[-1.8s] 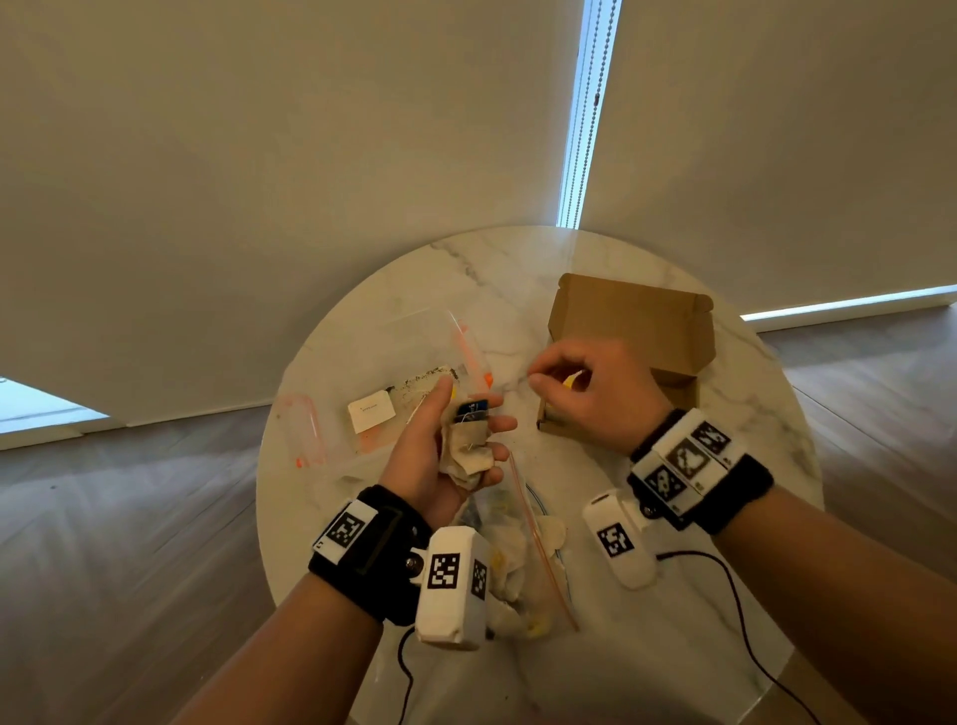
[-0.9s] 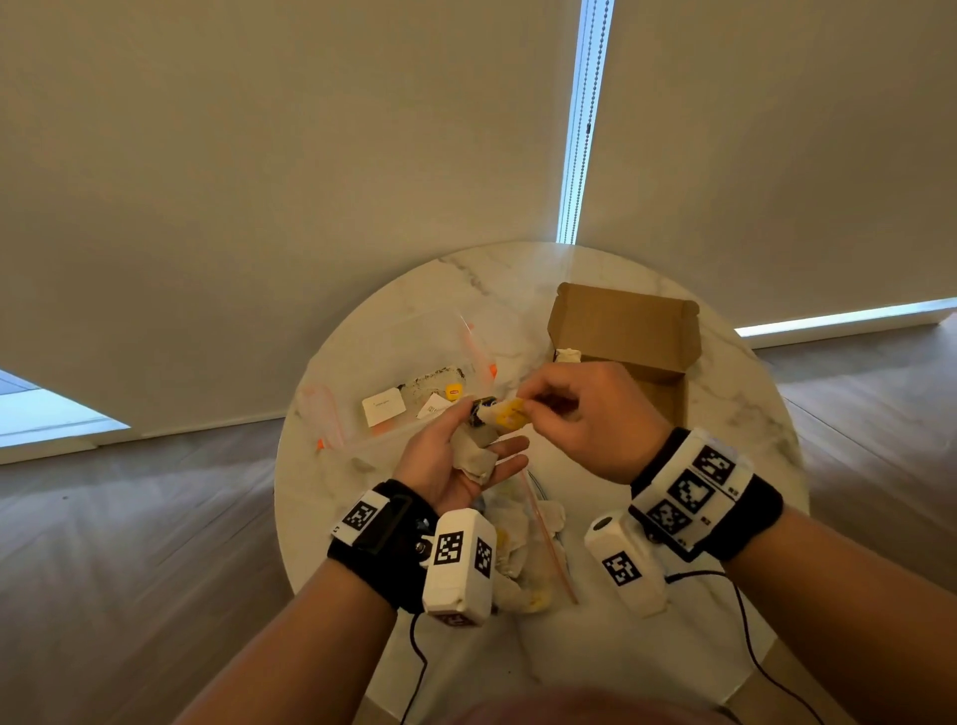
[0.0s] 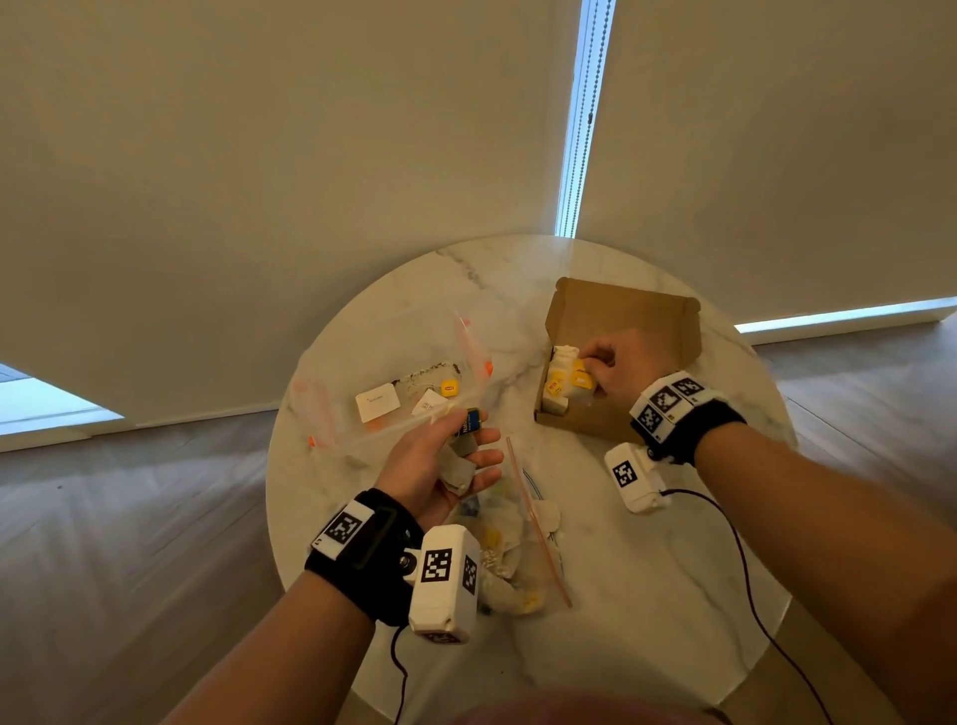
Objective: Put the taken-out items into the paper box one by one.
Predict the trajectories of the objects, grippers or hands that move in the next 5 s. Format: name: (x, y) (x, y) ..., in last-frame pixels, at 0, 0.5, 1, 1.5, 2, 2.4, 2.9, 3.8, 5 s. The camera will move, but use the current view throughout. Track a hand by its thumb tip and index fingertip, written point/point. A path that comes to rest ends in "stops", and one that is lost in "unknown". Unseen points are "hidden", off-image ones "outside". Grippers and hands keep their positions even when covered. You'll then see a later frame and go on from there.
tea bag with yellow tag: (579, 383) (549, 395) (549, 389) (557, 403) stops
tea bag with blue tag: (456, 469) (463, 454) (465, 447) (487, 436) (512, 423) (570, 421) (595, 407) (419, 372) (536, 426)
tea bag with blue tag: (465, 439) (469, 426) (473, 418) (471, 421) (469, 424) (441, 415) (427, 426) hidden (466, 436)
left hand: (463, 408)/(486, 417) (469, 393)/(491, 401) (450, 374)/(496, 395) (451, 377)/(510, 384) (463, 402)/(494, 399) (436, 398)/(454, 393) (422, 408)/(450, 412) (452, 345)/(491, 353) (530, 432)/(526, 426)
right hand: (587, 359)/(578, 360) (552, 385)/(547, 388) (543, 364)/(540, 363) (451, 459)/(482, 447) (522, 416)/(512, 422) (581, 405)/(571, 399) (604, 393)/(590, 385) (497, 453)/(498, 417) (536, 429)/(507, 383)

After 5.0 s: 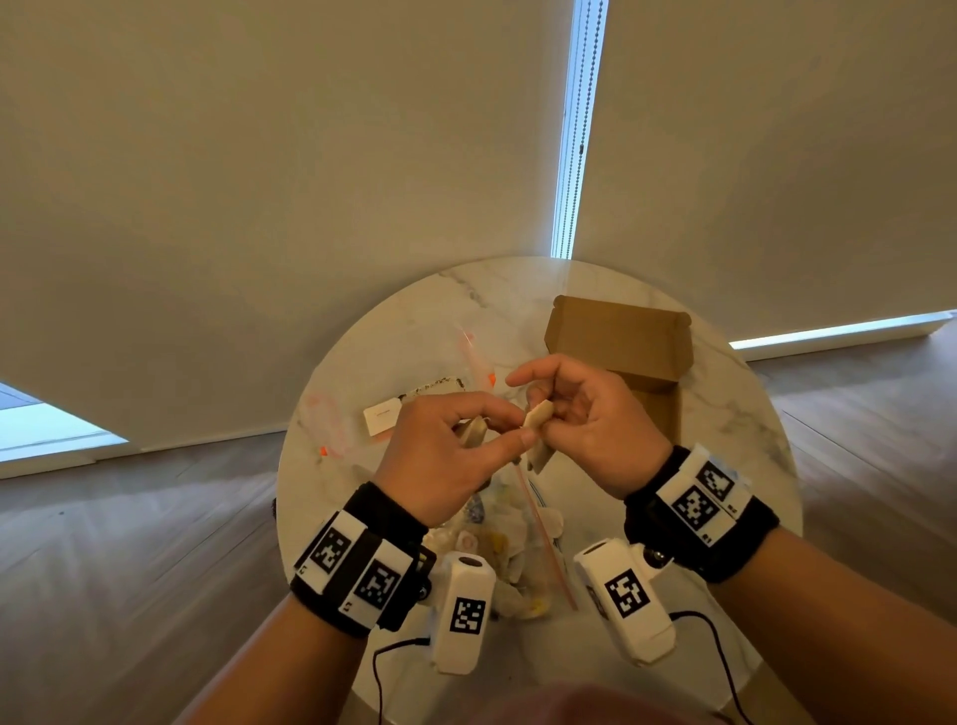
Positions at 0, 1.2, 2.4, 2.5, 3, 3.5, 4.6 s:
tea bag with blue tag: (538, 423) (531, 407) (529, 387) (529, 387) (531, 397) (549, 450) (549, 441)
tea bag with blue tag: (474, 432) (465, 409) hidden hidden hidden hidden hidden
left hand: (533, 427)/(529, 422) (515, 401)/(521, 394) (505, 371)/(513, 380) (505, 370)/(513, 376) (508, 379)/(516, 385) (526, 430)/(532, 440) (529, 413)/(537, 426)
right hand: (538, 427)/(511, 385) (536, 406)/(525, 405) (544, 482)/(510, 474) (545, 482)/(512, 476) (540, 463)/(530, 460) (543, 388)/(531, 369) (556, 422)/(544, 397)

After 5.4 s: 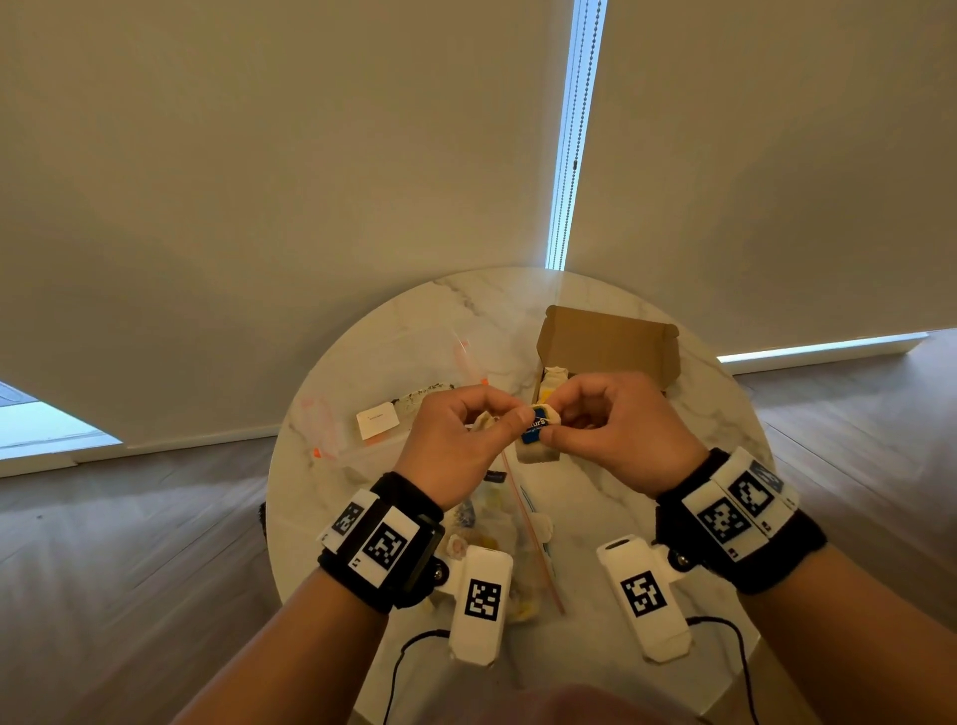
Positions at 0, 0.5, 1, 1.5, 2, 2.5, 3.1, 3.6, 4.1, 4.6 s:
tea bag with blue tag: (538, 433) (533, 414) (514, 385) (478, 406) hidden hidden (487, 393) hidden hidden hidden
tea bag with blue tag: (484, 423) (479, 444) (489, 438) (534, 426) (527, 418) (525, 416) (519, 378) (501, 390) (526, 426) (529, 414)
left hand: (525, 411)/(531, 415) (440, 359)/(531, 410) (492, 368)/(531, 400) (475, 403)/(486, 399) (513, 396)/(515, 398) (506, 391)/(511, 389) (500, 364)/(503, 361) (483, 375)/(485, 375) (503, 401)/(508, 400) (509, 398)/(512, 398)
right hand: (540, 434)/(543, 420) (535, 416)/(553, 393) (498, 419)/(499, 425) (538, 402)/(536, 399) (534, 415)/(532, 392) (531, 441)/(510, 415) (518, 470)/(496, 464) (527, 465)/(511, 448) (521, 372)/(513, 365) (536, 369)/(531, 373)

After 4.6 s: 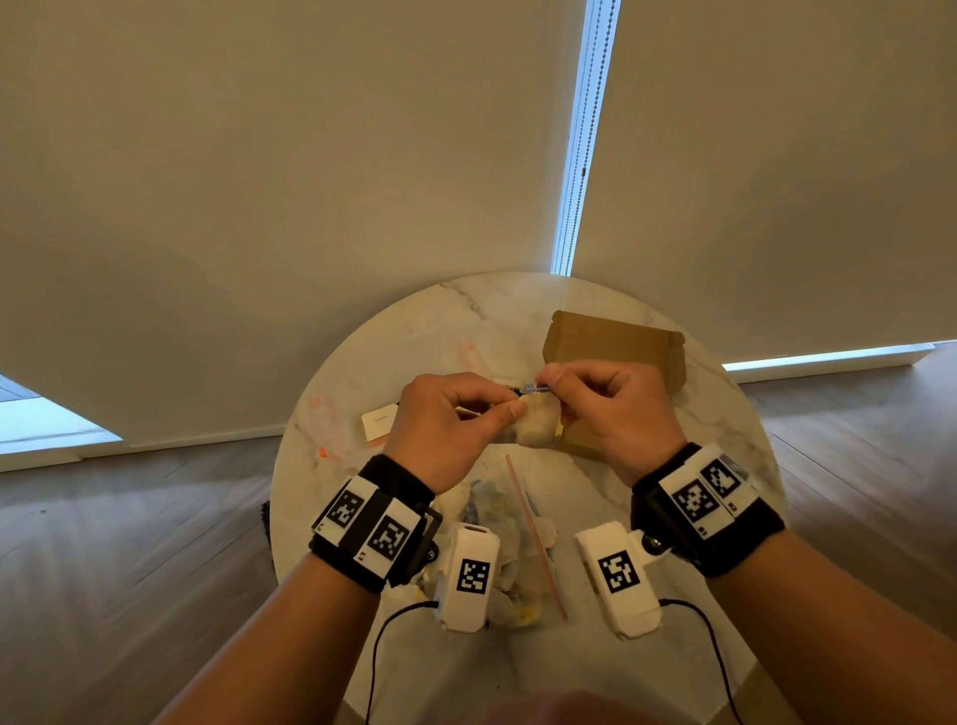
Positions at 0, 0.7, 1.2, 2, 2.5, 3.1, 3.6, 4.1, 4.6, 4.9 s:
tea bag with blue tag: hidden (504, 408) (514, 475) (541, 439) (533, 403) (586, 360) (583, 402) (584, 391) stops
tea bag with blue tag: (537, 419) (552, 412) (543, 492) (553, 454) (541, 415) (592, 366) (588, 407) (588, 394) stops
left hand: (517, 402)/(520, 402) (500, 400)/(504, 375) (509, 468)/(519, 456) (538, 433)/(534, 416) (557, 421)/(543, 375) (531, 419)/(515, 371) (503, 436)/(502, 418) (503, 437)/(506, 420) (500, 440)/(503, 425) (531, 460)/(538, 453)
right hand: (544, 373)/(539, 378) (556, 399)/(559, 389) (541, 469)/(533, 461) (545, 415)/(560, 410) (545, 391)/(543, 387) (598, 354)/(594, 347) (589, 394)/(589, 393) (592, 383)/(592, 374) (599, 401)/(598, 404) (610, 403)/(604, 404)

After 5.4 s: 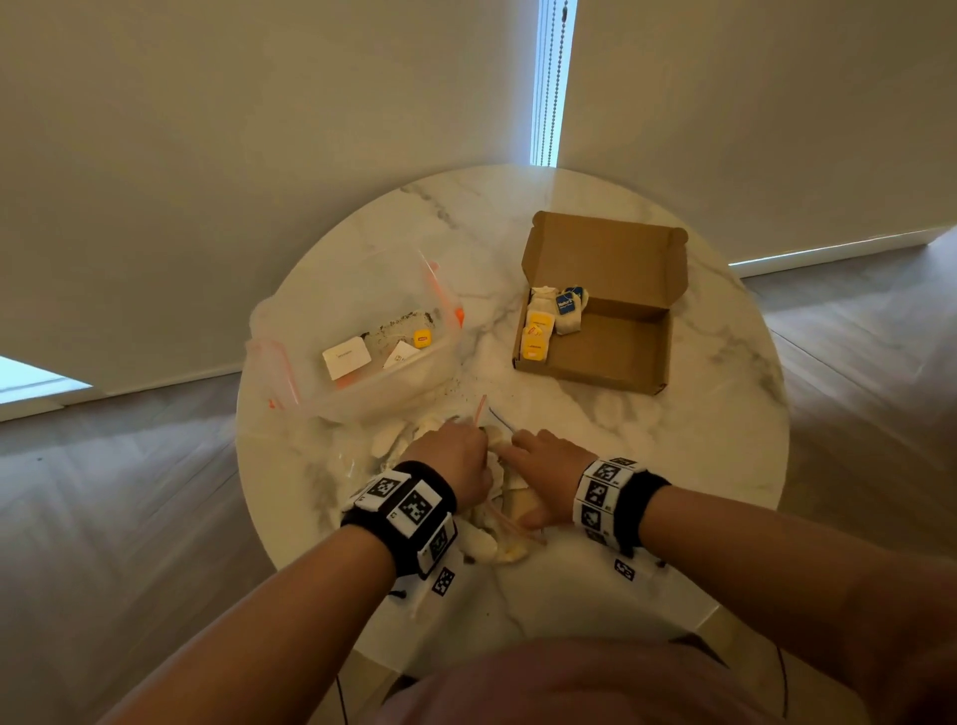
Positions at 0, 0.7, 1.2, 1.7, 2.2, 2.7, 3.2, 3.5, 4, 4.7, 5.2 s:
tan tea bag: hidden hidden hidden hidden hidden hidden (485, 394) (490, 401) (541, 321) (586, 301) hidden
cream tea bag: hidden hidden hidden hidden hidden hidden (497, 389) (488, 399) (482, 409) (488, 406) (492, 408)
small bunch of tea bags: hidden (505, 490) (506, 483) (543, 444) (525, 443) (512, 439) (501, 430) (502, 436) (494, 443) stops
left hand: (485, 457)/(474, 465) (483, 473)/(472, 481) (479, 473)/(468, 484) (493, 481)/(486, 445) (554, 464)/(549, 434) (521, 421)/(543, 427) (496, 391)/(518, 388) (520, 426)/(518, 389) (509, 425)/(513, 402) (500, 418)/(506, 403) (505, 417)/(509, 404)
right hand: (522, 526)/(498, 450) (516, 487)/(510, 474) (504, 489)/(501, 471) (541, 451)/(532, 441) (529, 457)/(508, 448) (505, 457)/(502, 417) (498, 397)/(513, 385) (508, 392)/(518, 383) (554, 300)/(559, 284) (599, 278)/(588, 262) (520, 366)/(515, 358)

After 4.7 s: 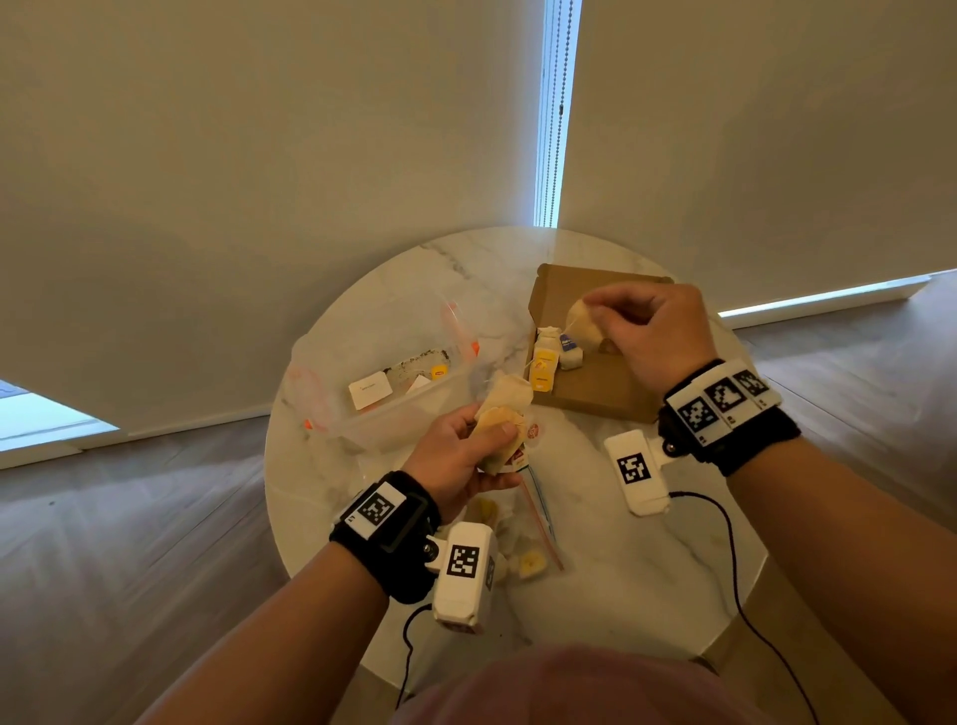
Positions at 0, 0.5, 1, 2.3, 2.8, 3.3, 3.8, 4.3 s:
cream tea bag: (508, 395) (512, 394) (545, 330) (565, 352) (567, 348) (567, 348) hidden hidden
tan tea bag: (499, 425) (503, 425) (499, 436) (491, 412) (487, 413) (493, 412) (502, 421) (523, 391)
small bunch of tea bags: (505, 451) (508, 451) (504, 457) (497, 432) (494, 434) (496, 433) (496, 440) (485, 428)
left hand: (513, 427)/(519, 416) (518, 427)/(521, 418) (514, 433)/(521, 423) (505, 411)/(512, 405) (500, 411)/(508, 405) (503, 410)/(513, 396) (490, 410)/(505, 408) (477, 409)/(488, 411)
right hand: (595, 307)/(585, 294) (531, 380)/(527, 374) (564, 321)/(561, 311) (570, 360)/(585, 366) (585, 363)/(587, 361) (491, 399)/(496, 393) (515, 404)/(508, 397) (537, 377)/(533, 372)

